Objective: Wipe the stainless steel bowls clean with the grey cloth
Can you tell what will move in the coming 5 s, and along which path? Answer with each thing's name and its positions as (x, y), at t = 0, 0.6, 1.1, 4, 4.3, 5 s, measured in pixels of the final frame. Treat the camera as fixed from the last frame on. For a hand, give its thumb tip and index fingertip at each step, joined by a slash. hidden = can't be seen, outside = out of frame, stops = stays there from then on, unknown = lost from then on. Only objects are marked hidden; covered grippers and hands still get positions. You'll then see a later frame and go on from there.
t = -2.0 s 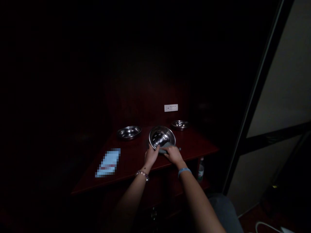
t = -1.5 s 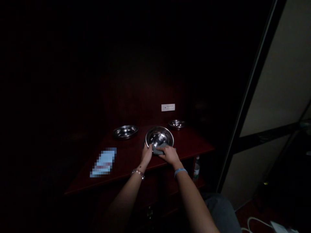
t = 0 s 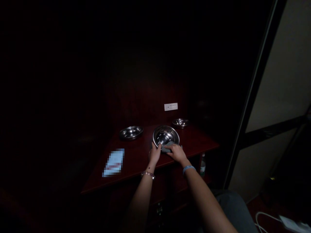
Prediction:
large stainless steel bowl: (166, 138) (166, 137) (167, 137) (149, 135) (157, 136) (166, 136)
grey cloth: (168, 147) (169, 146) (169, 146) (173, 137) (178, 143) (178, 144)
left hand: (161, 143)/(157, 142) (162, 144)/(158, 141) (162, 143)/(159, 141) (142, 144)/(137, 147) (147, 142)/(142, 143) (164, 142)/(159, 136)
right hand: (168, 153)/(165, 147) (169, 153)/(166, 146) (169, 152)/(166, 146) (175, 141)/(173, 136) (182, 135)/(175, 140) (176, 139)/(175, 141)

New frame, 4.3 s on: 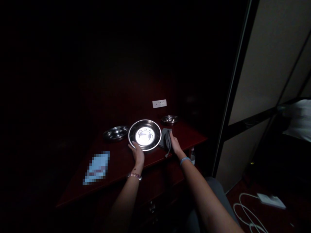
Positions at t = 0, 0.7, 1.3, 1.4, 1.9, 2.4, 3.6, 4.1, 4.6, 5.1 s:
large stainless steel bowl: (145, 135) (154, 135) (154, 135) (153, 136) (156, 136) (155, 135) (151, 137) (155, 137) (158, 133) (158, 134)
left hand: (134, 142)/(129, 143) (152, 141)/(146, 135) (148, 143)/(148, 139) (147, 143)/(147, 140) (154, 142)/(145, 137) (148, 142)/(147, 137) (140, 140)/(139, 136) (147, 140)/(144, 136) (156, 144)/(149, 136) (150, 144)/(150, 139)
right hand: (170, 132)/(164, 138) (165, 137)/(164, 139) stops

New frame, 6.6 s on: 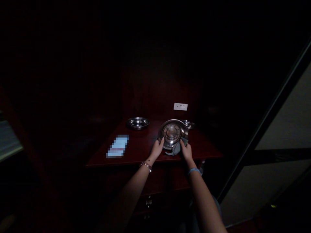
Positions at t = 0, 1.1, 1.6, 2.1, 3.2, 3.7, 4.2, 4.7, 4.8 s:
grey cloth: (178, 147) (178, 147) (177, 147) (178, 147) (179, 146) (189, 141) (191, 141) (192, 140) (192, 136)
left hand: (164, 138)/(166, 139) (168, 144)/(169, 143) (167, 144)/(169, 142) (165, 141)/(165, 136) (166, 142)/(165, 134) (159, 137)/(160, 135) stops
right hand: (181, 140)/(179, 141) (181, 141)/(179, 141) (181, 140)/(179, 141) (181, 140)/(179, 142) (182, 140)/(181, 140) (195, 140)/(191, 136) (197, 140)/(194, 136) (194, 138)/(193, 135) (192, 136)/(194, 132)

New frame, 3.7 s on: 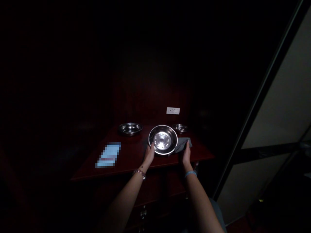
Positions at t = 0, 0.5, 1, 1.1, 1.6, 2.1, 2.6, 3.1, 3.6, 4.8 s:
large stainless steel bowl: (163, 140) (162, 140) (163, 141) (163, 142) (164, 142) (167, 144) (168, 145) (167, 144) (168, 145) (171, 146)
grey cloth: (183, 144) (185, 144) (185, 143) (186, 139) (162, 145) (164, 144) (167, 144) (164, 147) (180, 145) (168, 155)
left hand: (153, 142)/(153, 140) (153, 142)/(152, 140) (154, 141)/(151, 140) (155, 142)/(152, 140) (154, 141)/(156, 142) (156, 141)/(159, 143) (157, 141)/(160, 144) (155, 140)/(159, 142) (158, 141)/(161, 144) (158, 141)/(162, 142)
right hand: (189, 143)/(185, 140) (190, 143)/(187, 139) (188, 141)/(186, 138) (185, 140)/(187, 136) (162, 147)/(158, 141) (164, 148)/(161, 142) (169, 147)/(164, 138) (156, 153)/(155, 147) (175, 158)/(172, 153) (161, 163)/(159, 155)

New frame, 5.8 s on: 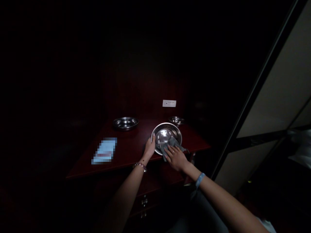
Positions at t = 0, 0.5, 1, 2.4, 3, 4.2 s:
large stainless steel bowl: (166, 138) (162, 133) (165, 131) hidden (160, 140) (150, 139)
grey cloth: (171, 148) (162, 143) (177, 143) (161, 132) (158, 139) (156, 143)
left hand: (154, 134)/(158, 136) (149, 134)/(151, 134) (143, 133)/(151, 131) unknown
right hand: (165, 157)/(164, 149) (158, 150)/(153, 143) (178, 133)/(175, 129) (155, 138)/(154, 129) (150, 149)/(149, 138) (151, 153)/(149, 142)

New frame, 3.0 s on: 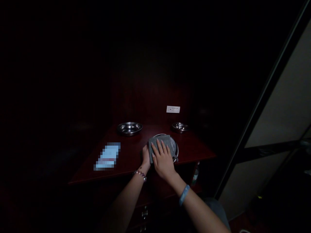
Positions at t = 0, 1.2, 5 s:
large stainless steel bowl: (163, 148) (154, 146) (162, 147)
grey cloth: (162, 146) (160, 150) (159, 159)
small stainless steel bowl: (180, 127) (180, 127) (162, 138)
left hand: (151, 143)/(153, 147) (141, 144)/(146, 143) (156, 160)/(145, 141)
right hand: (154, 156)/(152, 144) (154, 161)/(153, 150) (175, 141)/(176, 148)

